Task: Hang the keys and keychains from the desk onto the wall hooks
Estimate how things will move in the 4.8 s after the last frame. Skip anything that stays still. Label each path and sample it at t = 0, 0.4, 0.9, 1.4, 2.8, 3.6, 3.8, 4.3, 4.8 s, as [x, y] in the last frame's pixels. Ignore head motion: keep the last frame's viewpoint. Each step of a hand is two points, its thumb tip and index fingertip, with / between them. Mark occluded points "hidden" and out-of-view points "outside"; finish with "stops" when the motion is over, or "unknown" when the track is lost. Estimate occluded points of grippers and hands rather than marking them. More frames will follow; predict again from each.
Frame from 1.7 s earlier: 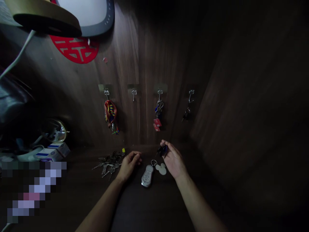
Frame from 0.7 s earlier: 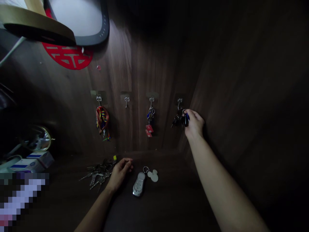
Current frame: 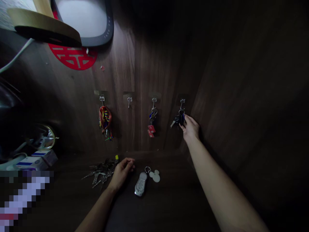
silver fob keychain with Mickey-shaped tag: [143, 182] [143, 182] [143, 182] [143, 182] [137, 182] [138, 181] [138, 181] [137, 181] [145, 166]
left hand: [134, 161]/[135, 162] [134, 163]/[135, 163] [134, 164]/[135, 163] [135, 165]/[136, 165] [137, 167]/[139, 166] [137, 165]/[137, 167] [138, 166]/[139, 166] [135, 163]/[135, 165] [132, 163]/[134, 162]
right hand: [184, 116]/[185, 115] [180, 132]/[180, 131] [168, 153]/[167, 152] [156, 160]/[155, 159] [142, 165]/[142, 164] [141, 164]/[140, 165] [142, 163]/[141, 163] [142, 162]/[140, 162] [152, 157]/[150, 158]

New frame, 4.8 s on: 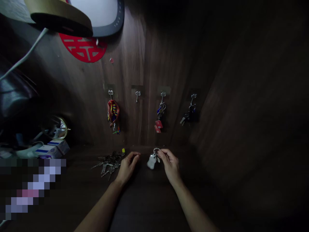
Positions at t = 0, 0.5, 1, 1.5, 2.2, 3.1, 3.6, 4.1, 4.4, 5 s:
silver fob keychain with Mickey-shaped tag: [153, 160] [191, 131] [189, 118] [185, 119] stops
key with yellow tag: [123, 151] [123, 151] [123, 151] [123, 151] [123, 151] [123, 151] [123, 151] [123, 161] [124, 163] [126, 167]
left hand: [140, 156]/[141, 156] [141, 157]/[142, 157] [141, 157]/[142, 158] [141, 157]/[142, 159] [140, 158]/[141, 160] [134, 172]/[139, 170] [118, 163]/[121, 156] [119, 169]/[122, 166] [121, 172]/[125, 170] [119, 166]/[123, 164]
right hand: [160, 152]/[158, 153] [198, 118]/[197, 120] [197, 105]/[197, 107] [195, 111]/[195, 110] [180, 137]/[178, 135] [159, 163]/[157, 164] [156, 166]/[154, 167] [155, 166]/[152, 167] [134, 167]/[131, 166] [127, 166]/[129, 168]

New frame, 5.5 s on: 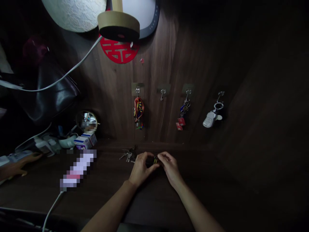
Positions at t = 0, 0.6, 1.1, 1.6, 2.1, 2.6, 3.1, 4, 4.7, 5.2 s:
key with yellow tag: [155, 160] [153, 156] [154, 155] [161, 128] [160, 104] stops
left hand: [158, 166]/[154, 158] [154, 157]/[155, 155] [151, 155]/[154, 155] [145, 151]/[147, 152] [143, 150]/[146, 151] [143, 149]/[145, 150] [140, 148]/[143, 149] [132, 152]/[136, 152] [140, 159]/[142, 160] [142, 153]/[143, 154]
right hand: [158, 155]/[159, 158] [157, 155]/[156, 153] [159, 153]/[159, 156] [165, 123]/[165, 126] [163, 97]/[163, 100] [167, 100]/[168, 104] [167, 125]/[167, 129] [160, 152]/[160, 156] [159, 152]/[159, 157] [151, 157]/[150, 155]

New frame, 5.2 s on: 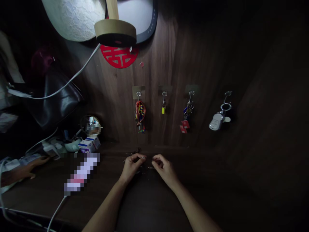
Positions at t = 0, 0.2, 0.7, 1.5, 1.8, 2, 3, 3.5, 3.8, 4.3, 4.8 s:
small dark keys on a ring: [144, 162] [148, 164] [149, 162] [151, 158] [152, 159] [151, 159] [149, 159] [150, 158] [151, 158] [150, 162] [154, 156]
left hand: [144, 158]/[145, 159] [147, 159]/[147, 160] [147, 156]/[146, 151] [152, 162]/[151, 158] [152, 163]/[151, 161] [152, 164]/[151, 163] [147, 156]/[147, 159] [148, 156]/[148, 159] [148, 157]/[149, 155] [149, 158]/[149, 159] [144, 155]/[145, 157]
right hand: [153, 162]/[152, 160] [146, 168]/[147, 164] [150, 160]/[150, 163] [154, 156]/[152, 158] [152, 158]/[152, 160] [152, 158]/[151, 160] [152, 159]/[151, 160] [153, 158]/[153, 160] [154, 158]/[154, 160] [153, 159]/[152, 162] [156, 155]/[156, 156]

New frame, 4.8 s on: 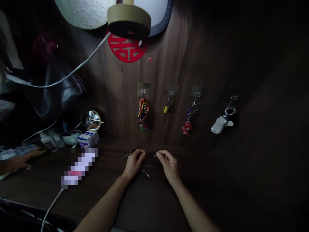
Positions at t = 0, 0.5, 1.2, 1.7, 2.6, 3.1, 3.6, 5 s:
small dark keys on a ring: [155, 155] [170, 112] [168, 108] stops
small brownish keys on a ring: hidden hidden hidden hidden hidden [146, 161] [150, 161] [152, 160]
left hand: [145, 154]/[146, 155] [146, 154]/[146, 157] [146, 154]/[146, 157] [138, 147]/[138, 149] [135, 159]/[136, 159] [147, 158]/[146, 158] [150, 163]/[151, 155] [150, 159]/[152, 159]
right hand: [158, 154]/[157, 155] [173, 111]/[173, 113] [171, 114]/[171, 115] [164, 150]/[164, 151] [159, 159]/[159, 162] [150, 164]/[148, 160] [151, 161]/[150, 159] [156, 157]/[154, 158]

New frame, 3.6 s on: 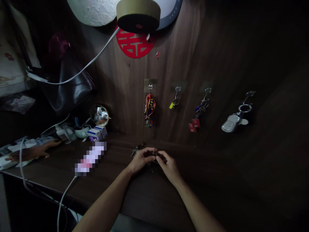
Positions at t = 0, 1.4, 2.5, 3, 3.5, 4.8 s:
small brownish keys on a ring: [156, 157] [158, 156] [163, 155] [171, 139] [178, 103] [175, 105]
left hand: [156, 158]/[157, 151] [156, 154]/[158, 155] [156, 155]/[158, 156] [151, 155]/[155, 156] [151, 154]/[154, 156] [145, 148]/[148, 148]
right hand: [157, 157]/[155, 154] [162, 153]/[160, 154] [167, 151]/[165, 152] [174, 135]/[173, 137] [180, 96]/[180, 98] [168, 153]/[168, 156]

